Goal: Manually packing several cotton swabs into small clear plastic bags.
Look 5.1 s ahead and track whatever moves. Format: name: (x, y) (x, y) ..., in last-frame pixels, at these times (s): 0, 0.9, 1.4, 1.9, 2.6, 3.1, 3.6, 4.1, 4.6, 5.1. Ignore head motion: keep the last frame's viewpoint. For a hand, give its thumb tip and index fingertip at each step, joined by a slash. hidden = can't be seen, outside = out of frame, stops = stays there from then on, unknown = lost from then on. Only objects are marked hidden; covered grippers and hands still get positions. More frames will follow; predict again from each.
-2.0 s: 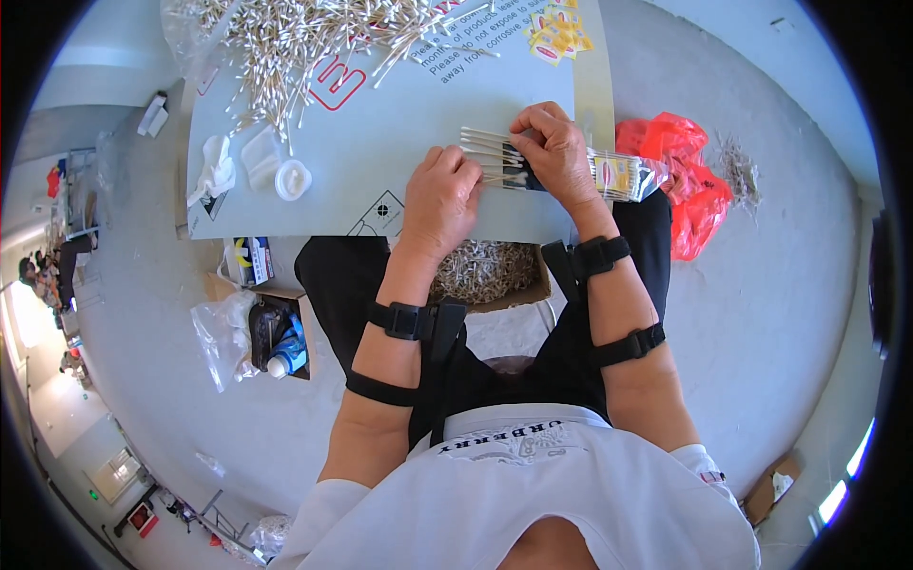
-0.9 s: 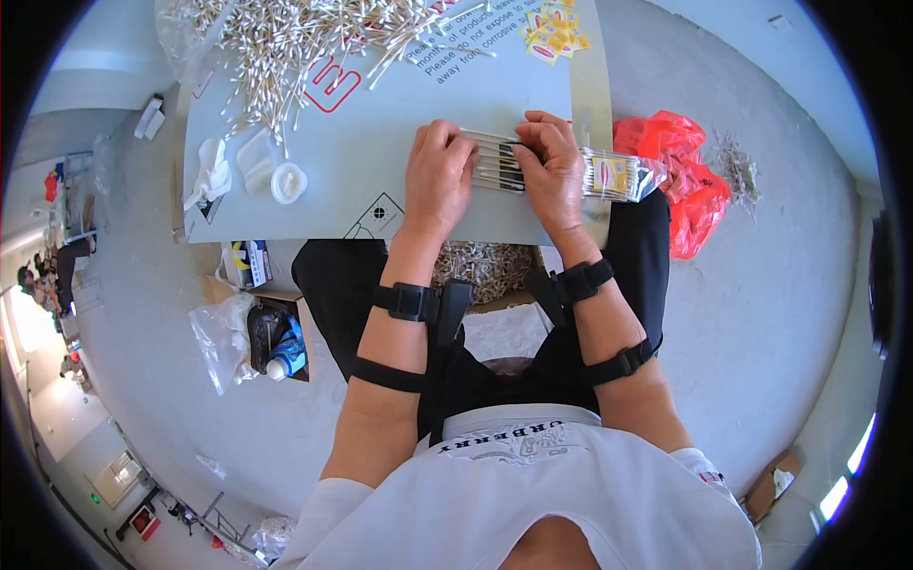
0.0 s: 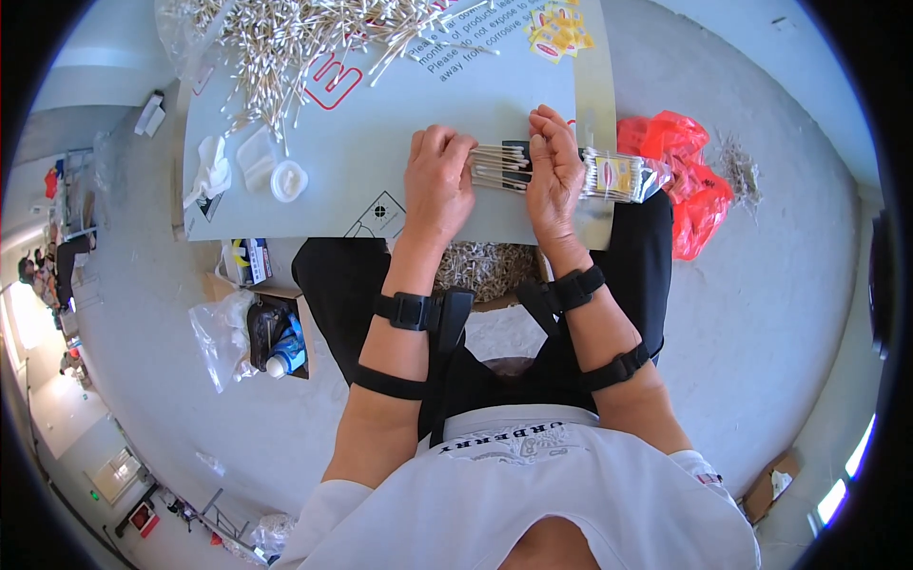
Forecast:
single cotton swab: hidden hidden (471, 52) (466, 106) (473, 120) (503, 134) hidden hidden hidden hidden
single cotton swab: hidden hidden hidden (392, 83) (465, 82) (502, 126) hidden hidden hidden hidden
left hand: (467, 160)/(475, 145) (523, 182)/(490, 120) (387, 83)/(374, 76) (389, 87)/(381, 89) (442, 89)/(435, 87) (479, 141)/(480, 123) (513, 172)/(498, 118) (457, 137)/(461, 125) (450, 124)/(452, 111) (476, 124)/(458, 89)
right hand: (535, 137)/(532, 121) (541, 127)/(534, 116) (491, 61)/(498, 47) (492, 104)/(491, 98) (498, 112)/(497, 105) (536, 121)/(530, 102) (553, 131)/(546, 115) (523, 138)/(519, 124) (527, 119)/(524, 118) (549, 130)/(545, 109)

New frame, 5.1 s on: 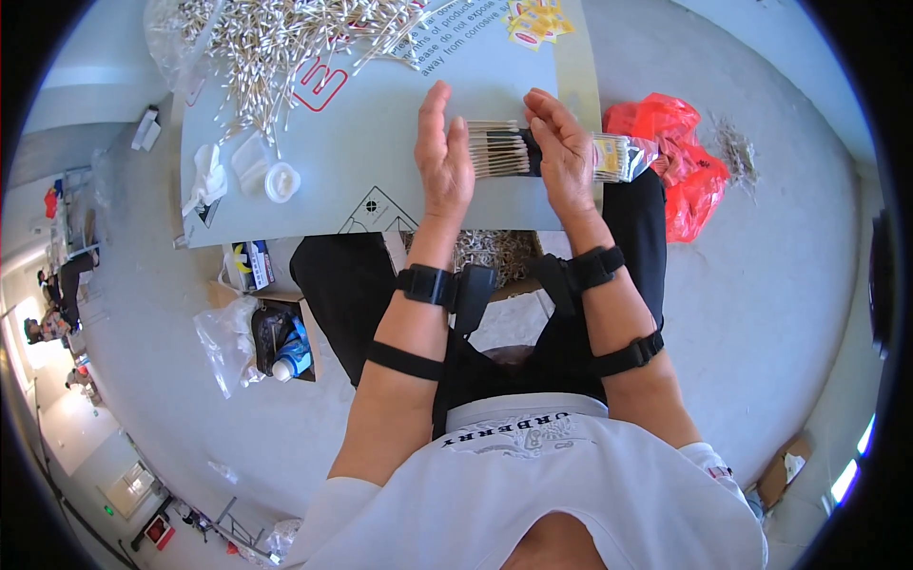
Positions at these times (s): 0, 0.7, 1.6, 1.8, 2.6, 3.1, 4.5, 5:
clear plastic bag with yellow label: (619, 157) (619, 157) (619, 157) (619, 157) (619, 157) (619, 157) (597, 159) (595, 158)
bunch of cotton swabs: (496, 150) (505, 147) (508, 149) (508, 149) (514, 149) (514, 148) (546, 154) (552, 154)
left hand: (461, 115)/(442, 83) (520, 174)/(488, 113) (433, 125)/(425, 96) (502, 166)/(481, 108) (517, 182)/(498, 121) (514, 179)/(495, 120) (555, 185)/(540, 127) (535, 128)/(518, 95)
right hand: (535, 117)/(529, 97) (529, 135)/(532, 133) (567, 128)/(572, 101) (536, 167)/(533, 121) (535, 186)/(535, 140) (521, 215)/(539, 159) (586, 161)/(594, 124) (613, 131)/(594, 139)

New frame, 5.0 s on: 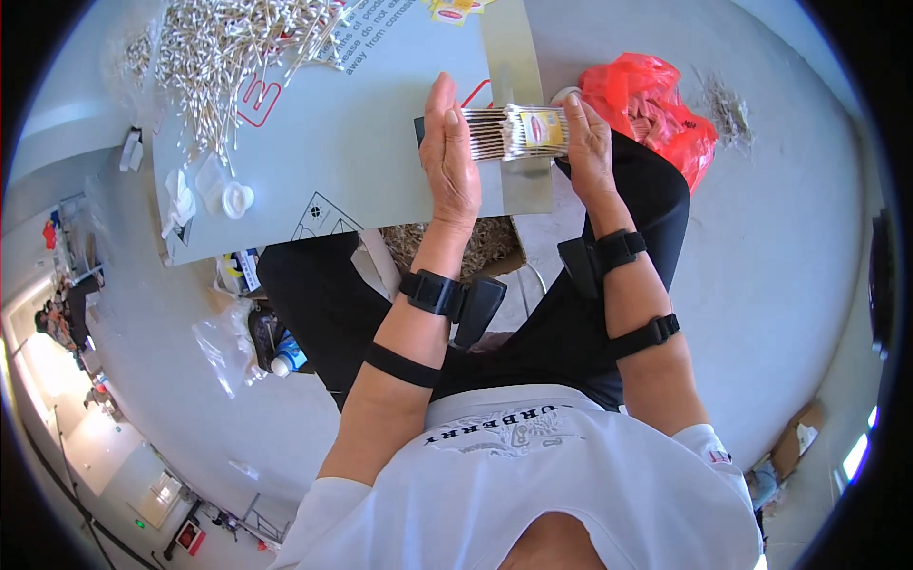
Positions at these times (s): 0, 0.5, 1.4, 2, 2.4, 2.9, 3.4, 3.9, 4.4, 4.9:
clear plastic bag with yellow label: (541, 131) (520, 131) (568, 124) (595, 127) (603, 129) (608, 126) (612, 128) (619, 128) stops
bunch of cotton swabs: (486, 134) (489, 135) (521, 129) (547, 130) (555, 130) (561, 125) (565, 129) (578, 129) stops
dark patterned flat strip: (421, 134) (421, 134) (447, 137) (452, 136) (473, 134) (464, 134) (478, 124) (526, 135) (529, 123) (528, 127)
left hand: (458, 110)/(446, 76) (452, 113)/(454, 77) (494, 120)/(483, 87) (494, 115)/(494, 85) (491, 140)/(489, 117) (487, 112)/(493, 105) (468, 106)/(492, 105) (487, 92)/(502, 93) (489, 92)/(512, 98) (529, 110)/(521, 104)
right hand: (566, 98)/(548, 109) (588, 100)/(564, 107) (544, 125)/(552, 117) (524, 124)/(535, 115) (528, 128)/(543, 114) (526, 130)/(541, 113) (553, 114)/(556, 104) (554, 116)/(559, 109) (560, 115)/(564, 109) (551, 117)/(555, 113)

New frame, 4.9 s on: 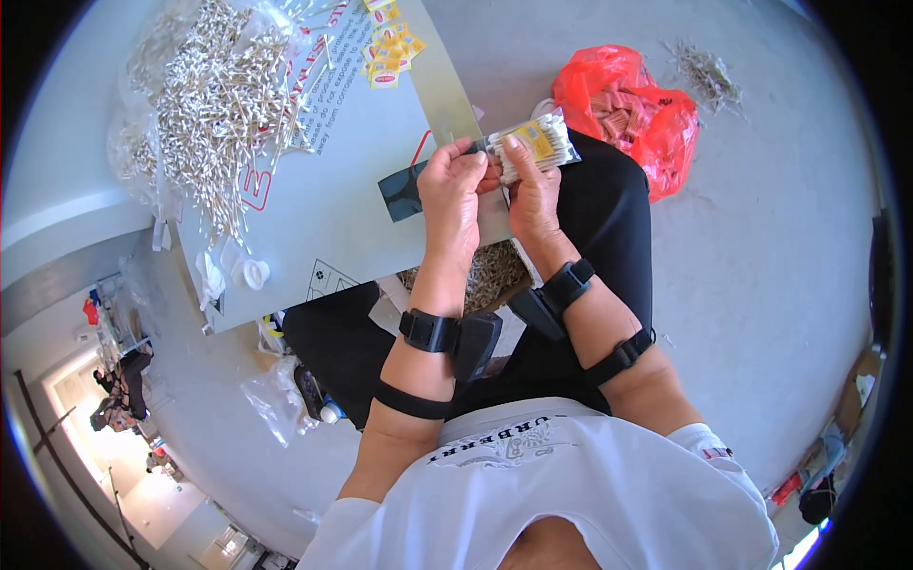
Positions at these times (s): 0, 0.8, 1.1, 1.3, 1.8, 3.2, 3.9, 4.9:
clear plastic bag with yellow label: (532, 147) (501, 156) (500, 158) (514, 150) (504, 154) stops
bunch of cotton swabs: (532, 147) (501, 156) (500, 158) (514, 150) (504, 154) stops
dark patterned flat strip: (478, 161) (458, 169) (455, 166) (432, 181) (446, 174) (444, 174) (444, 174) (416, 186)
left hand: (474, 145)/(472, 140) (460, 171)/(445, 155) (456, 166)/(444, 143) (518, 197)/(494, 143) (494, 204)/(445, 161) (482, 207)/(480, 191) (479, 188)/(481, 189) (506, 193)/(448, 147)
right hand: (502, 144)/(508, 138) (503, 139)/(501, 142) (504, 140)/(502, 145) (505, 148)/(502, 150) (534, 122)/(515, 136) (522, 129)/(511, 139) (513, 133)/(506, 145) (547, 112)/(519, 129)

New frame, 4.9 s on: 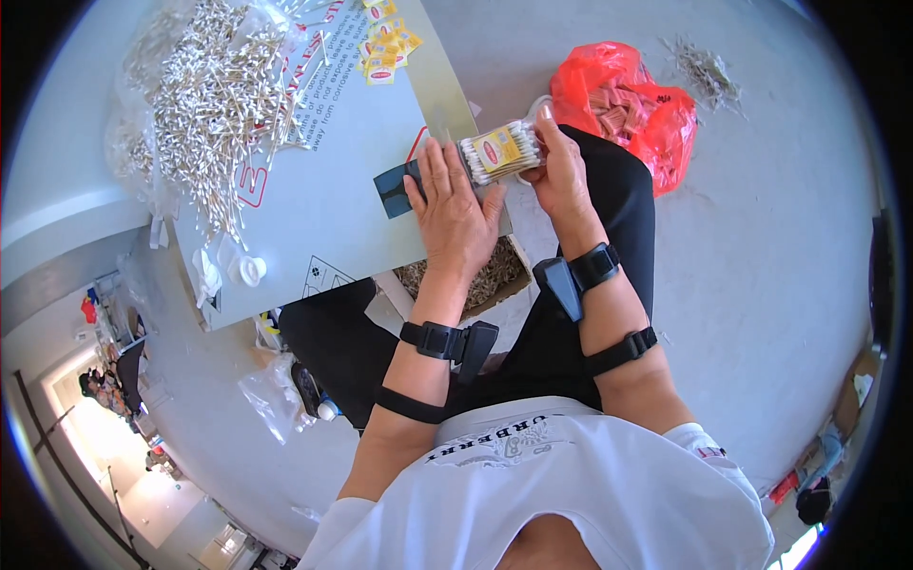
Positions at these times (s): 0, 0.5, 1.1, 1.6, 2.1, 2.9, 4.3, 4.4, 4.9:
clear plastic bag with yellow label: (502, 151) (498, 153) (503, 151) (551, 133) (486, 209) (438, 212) (432, 202) (433, 202) (432, 222)
bunch of cotton swabs: (502, 151) (498, 153) (503, 151) (555, 133) (489, 209) hidden (433, 207) (434, 207) hidden
dark patterned flat strip: (412, 182) (414, 182) (419, 178) (473, 161) (447, 157) stops
left hand: (502, 189)/(444, 144) (508, 196)/(449, 153) (506, 197)/(458, 154) (461, 184)/(448, 143) (465, 217)/(464, 205) (423, 205)/(415, 199) (418, 212)/(413, 209) (416, 209)/(412, 207) (420, 215)/(410, 221)
right hand: (543, 109)/(515, 125) (528, 111)/(504, 130) (495, 142)/(496, 146) (548, 123)/(558, 118) (477, 176)/(476, 188) (446, 217)/(426, 201) (456, 197)/(451, 192) (458, 193)/(458, 191) (445, 218)/(452, 211)

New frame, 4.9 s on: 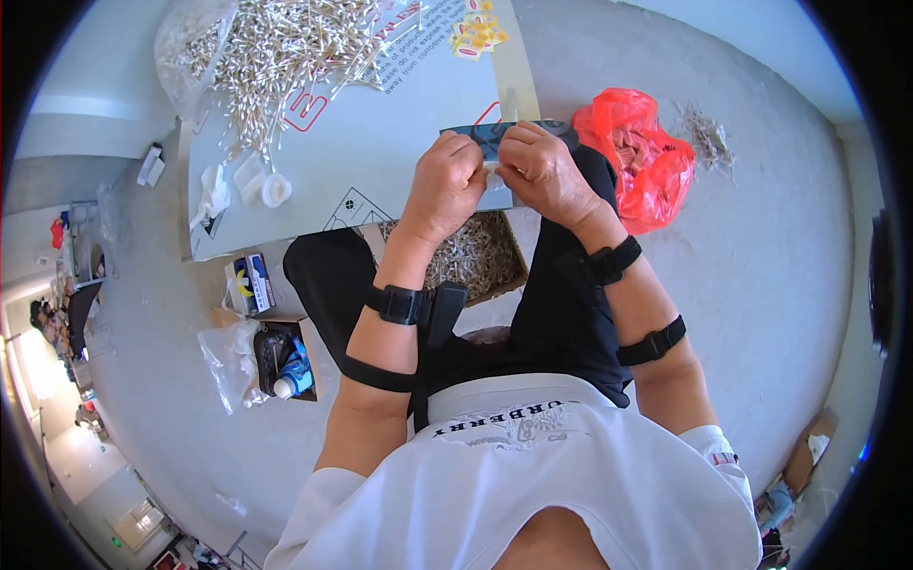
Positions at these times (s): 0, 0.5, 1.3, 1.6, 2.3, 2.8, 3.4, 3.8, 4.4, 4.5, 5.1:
clear plastic bag with yellow label: (492, 175) (490, 180) (496, 178) (492, 177) (487, 182) (483, 186) (486, 184) (478, 184) (474, 204) (471, 192) (474, 172)
left hand: (479, 170)/(473, 169) (485, 178)/(473, 179) (491, 185)/(485, 174) (482, 178)/(475, 174) (470, 177)/(467, 163) (464, 173)/(463, 171) (464, 173)/(460, 172) (441, 179)/(436, 182) (496, 205)/(492, 187) (489, 192)/(487, 178) (474, 169)/(483, 161)
right hand: (504, 175)/(516, 167) (502, 170)/(514, 163) (504, 182)/(512, 173) (505, 177)/(513, 171) (501, 172)/(512, 166) (491, 175)/(496, 167) (509, 169)/(516, 163) (503, 191)/(501, 147) (483, 220)/(474, 201) (483, 206)/(473, 194) (490, 168)/(480, 167)

